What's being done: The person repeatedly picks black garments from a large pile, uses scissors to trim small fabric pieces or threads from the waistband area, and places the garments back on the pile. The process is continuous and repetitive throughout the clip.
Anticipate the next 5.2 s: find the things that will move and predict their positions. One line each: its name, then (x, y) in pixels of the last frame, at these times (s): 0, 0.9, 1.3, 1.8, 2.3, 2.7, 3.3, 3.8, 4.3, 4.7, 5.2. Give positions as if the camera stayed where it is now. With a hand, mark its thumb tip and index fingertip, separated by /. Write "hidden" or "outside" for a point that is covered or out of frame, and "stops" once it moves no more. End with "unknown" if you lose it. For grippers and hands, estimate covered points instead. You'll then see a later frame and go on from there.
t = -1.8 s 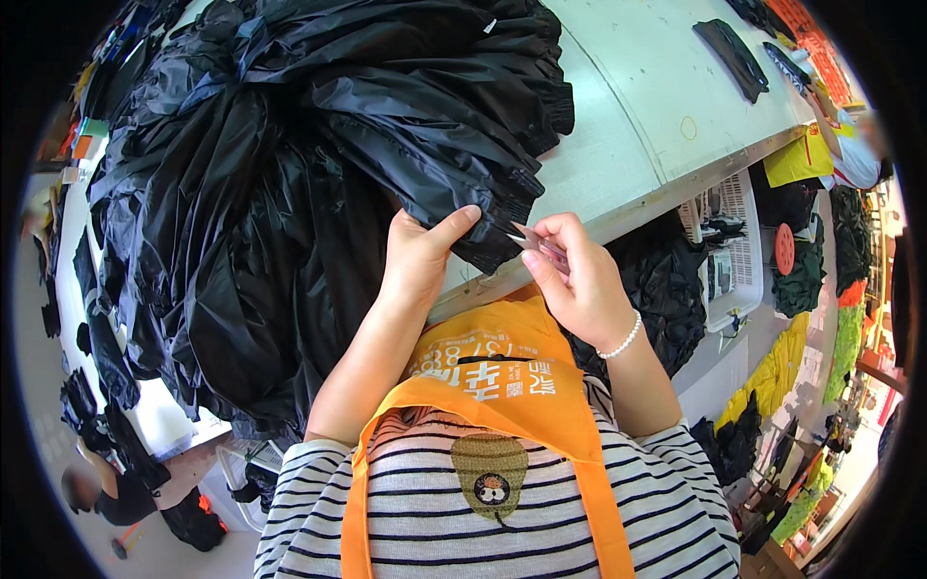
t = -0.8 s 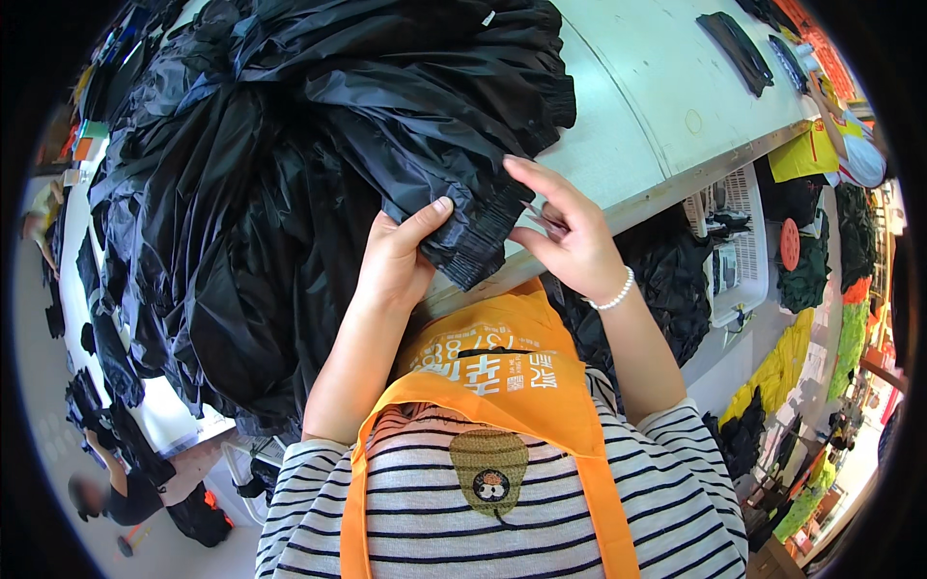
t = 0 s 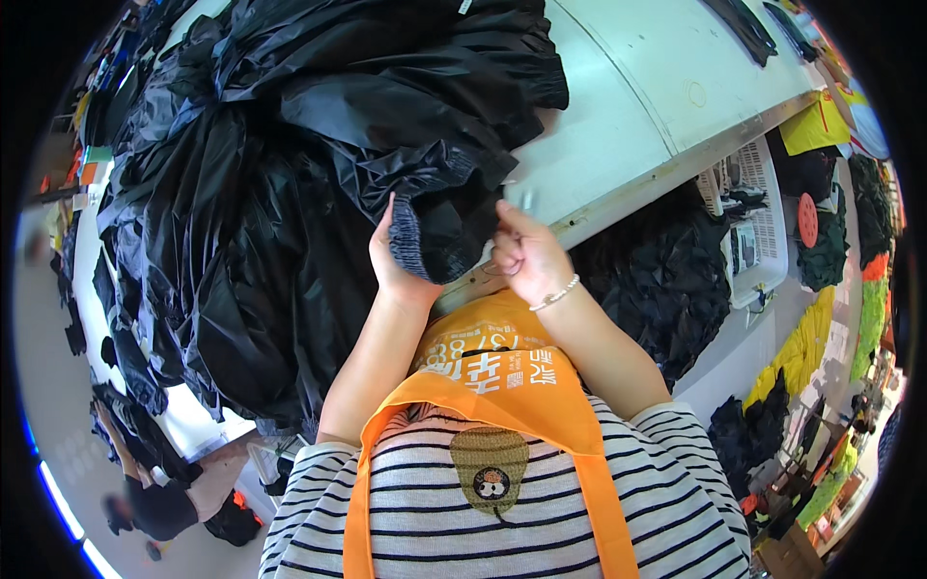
thread snips: (521, 211) (571, 162) (544, 184) (539, 147) (537, 120) (524, 170) (510, 179) (496, 180) (497, 188) (505, 168) (553, 155)
black pants with elastic cuffs: (398, 148) (388, 129) (386, 133) (379, 138) stops
left hand: (391, 200)/(423, 180) (487, 199)/(487, 171) (498, 212)/(482, 186) (481, 213)/(461, 192) (469, 206)/(456, 197) (461, 211)/(452, 200) (453, 195)/(454, 195) (458, 201)/(454, 199) (466, 208)/(464, 196) (467, 210)/(463, 190) (467, 210)/(459, 183)
right hand: (504, 198)/(511, 221) (551, 150)/(535, 170) (502, 190)/(512, 186) (494, 160)/(498, 162) (504, 138)/(501, 156) (495, 161)/(506, 164) (494, 192)/(511, 177) (488, 192)/(499, 179) (482, 198)/(493, 187) (485, 181)/(490, 173) (525, 155)/(533, 161)

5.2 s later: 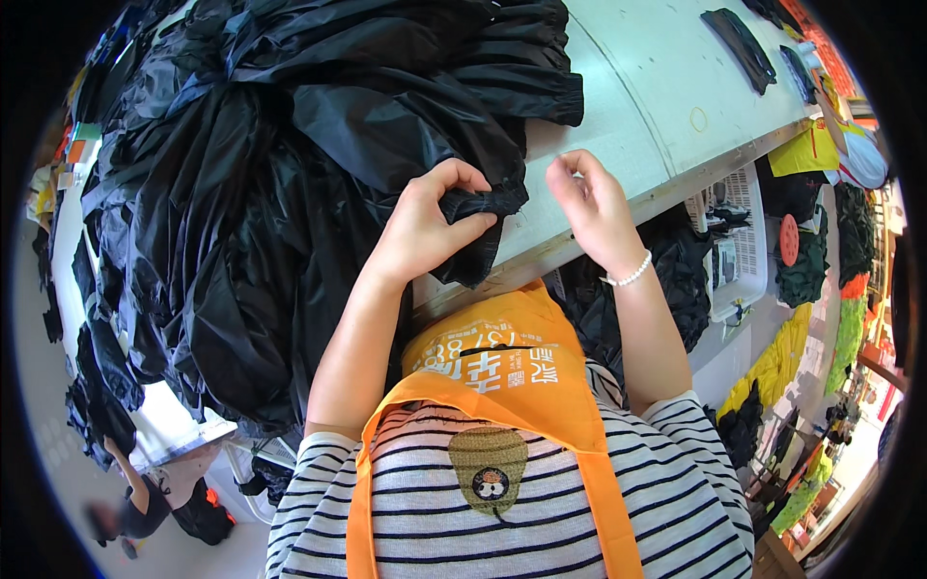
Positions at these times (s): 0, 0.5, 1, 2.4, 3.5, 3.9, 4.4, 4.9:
thread snips: (575, 175) (526, 208) (539, 201) (539, 196) (571, 192) (538, 219) (572, 198) (530, 195)
black pants with elastic cuffs: (397, 136) (398, 137) (399, 137) (398, 136) (406, 111) (389, 130) (396, 112) (394, 119)
left hand: (487, 221)/(481, 193) (492, 216)/(484, 194) (491, 219)/(483, 196) (483, 218)/(482, 193) (443, 158)/(436, 139) (495, 82)/(492, 57) (497, 206)/(495, 170) (496, 210)/(488, 191)
right hand: (549, 172)/(554, 178) (512, 220)/(530, 205) (508, 213)/(515, 199) (509, 203)/(515, 196) (528, 196)/(522, 161) (489, 250)/(514, 251) (517, 209)/(515, 197) (524, 194)/(528, 186)

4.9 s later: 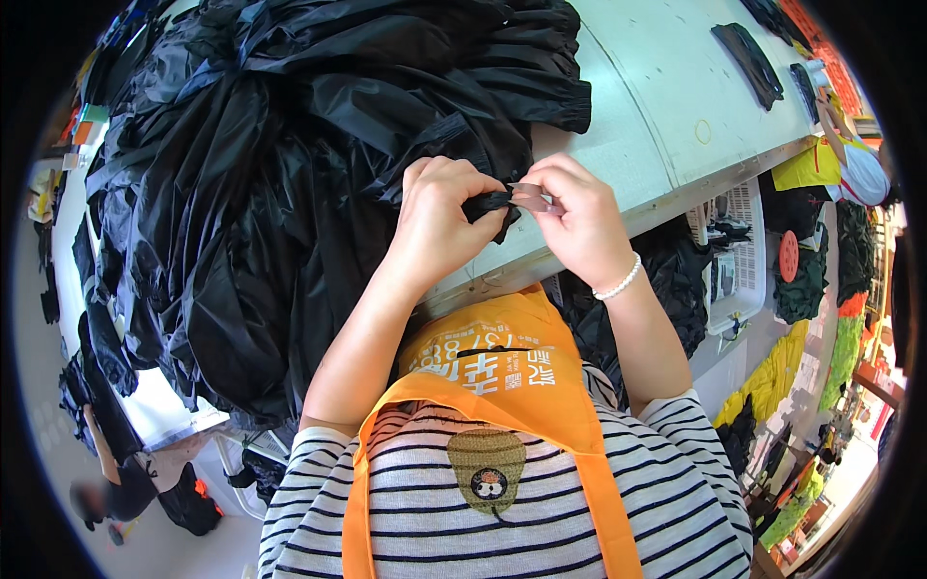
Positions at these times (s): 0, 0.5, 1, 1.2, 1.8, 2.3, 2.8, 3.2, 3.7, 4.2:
thread snips: (533, 198) (555, 189) (551, 210) (543, 202) (564, 189) (543, 169) (345, 309) (367, 279) (408, 227) (472, 156)
black pants with elastic cuffs: (403, 116) (404, 115) (406, 116) (406, 116) (399, 118) (320, 224) (332, 272) (335, 285) stops
tied bundle of black garments: (278, 153) (278, 153) (278, 153) (278, 153) (278, 153) (278, 153) (278, 153) (285, 93) (268, 103) (255, 149)
left hand: (499, 211)/(492, 192) (499, 207)/(493, 195) (492, 204)/(486, 192) (494, 209)/(490, 195) (494, 211)/(491, 198) (195, 397)/(212, 370) (359, 202)/(371, 170) (373, 226)/(346, 222) (260, 239)/(247, 245) (261, 216)/(253, 213)
right hand: (527, 197)/(531, 188) (531, 179)/(538, 174) (544, 214)/(554, 210) (534, 210)/(546, 203) (536, 196)/(544, 192) (507, 183)/(509, 145) (358, 323)/(337, 304) (441, 52)/(450, 26) (406, 76)/(407, 68) (489, 145)/(456, 112)

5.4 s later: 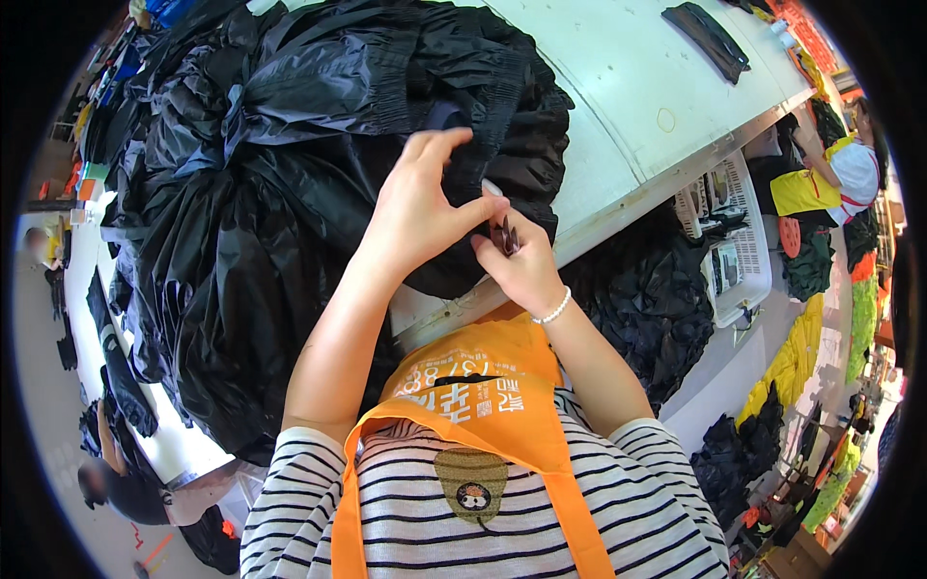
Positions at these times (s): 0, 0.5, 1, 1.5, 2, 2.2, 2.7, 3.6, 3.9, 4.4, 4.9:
thread snips: (505, 236) (488, 164) (484, 138) (488, 137) (478, 142) (487, 142) (469, 157) (429, 164) (436, 169) (426, 173) (445, 152)
black pants with elastic waistband: (442, 166) (419, 190) (415, 184) (424, 180) (410, 184) (411, 186) (407, 191) (394, 198) (395, 199) (401, 199) (403, 197)
left hand: (477, 195)/(467, 142) (391, 200)/(414, 163) (420, 185)/(421, 165) (434, 186)/(430, 165) (405, 184)/(409, 166) (403, 187)/(406, 170) (405, 194)/(410, 174) (393, 196)/(396, 173) (394, 197)/(398, 176) stops
right hand: (474, 242)/(475, 190) (445, 167)/(439, 123) (446, 149)/(421, 140) (431, 148)/(435, 147) (427, 151)/(424, 144) (434, 146)/(437, 149) (414, 167)/(417, 154) (418, 178)/(434, 156) (422, 181)/(439, 160) (414, 190)/(426, 168) (430, 173)/(445, 152)

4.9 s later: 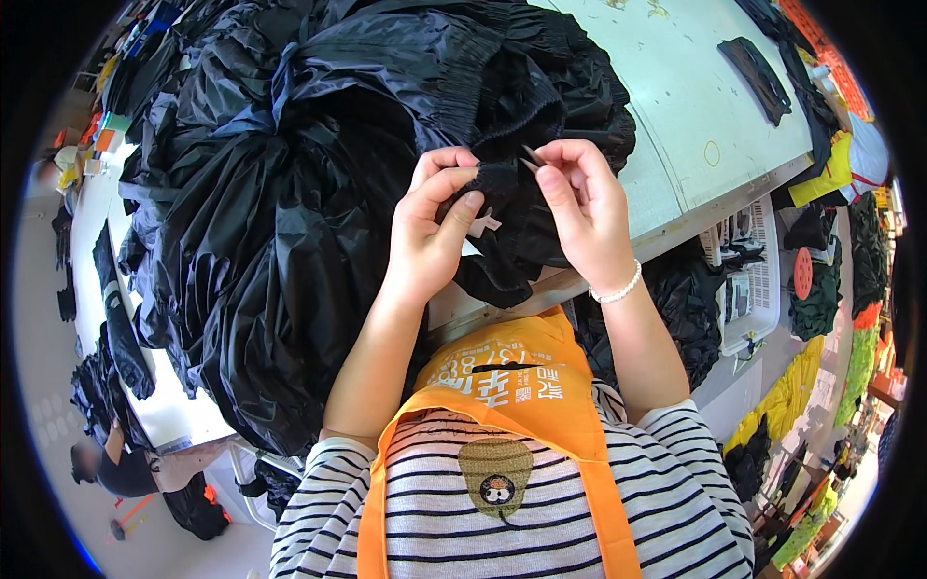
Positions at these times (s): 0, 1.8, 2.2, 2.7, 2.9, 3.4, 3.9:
thread snips: (539, 164) (583, 219) (595, 207) (567, 198) (583, 201) (550, 219) (586, 186)
black pants with elastic waistband: (485, 200) (500, 181) (494, 195) stops
left hand: (478, 201)/(487, 182) (525, 234)/(526, 170) (503, 205)/(503, 183) (501, 213)/(505, 200) (500, 210)/(504, 197) (495, 212)/(499, 198) (490, 212)/(488, 201)
right hand: (522, 182)/(538, 163) (544, 221)/(560, 240) (546, 200)/(547, 177) (534, 182)/(537, 190) (539, 194)/(539, 192) (528, 210)/(539, 210) (557, 189)/(569, 184)

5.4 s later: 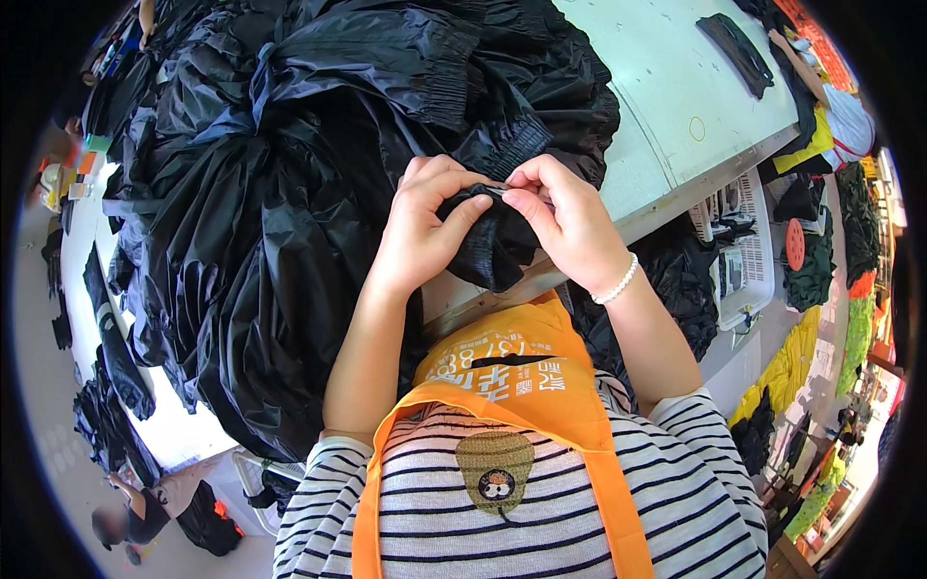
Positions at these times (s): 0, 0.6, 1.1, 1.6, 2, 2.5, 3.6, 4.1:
thread snips: (519, 190) (513, 187) (559, 173) (522, 212) (548, 242) (561, 290) (638, 278) (598, 261)
black pants with elastic waistband: (475, 174) (475, 172) (442, 185) (382, 246) (369, 242) (389, 208) (469, 143) (273, 227)
left hand: (479, 201)/(484, 189) (487, 201)/(479, 188) (403, 216)/(408, 205) (181, 256)/(212, 234) (174, 241)/(198, 217) (178, 170)/(196, 150) (510, 204)/(522, 186) (139, 440)/(150, 411)
right hand: (507, 198)/(519, 186) (504, 195)/(519, 180) (522, 175)/(538, 142) (489, 216)/(503, 165) (491, 259)/(511, 219) (513, 272)/(522, 265) (629, 254)/(624, 274) (580, 260)/(587, 234)

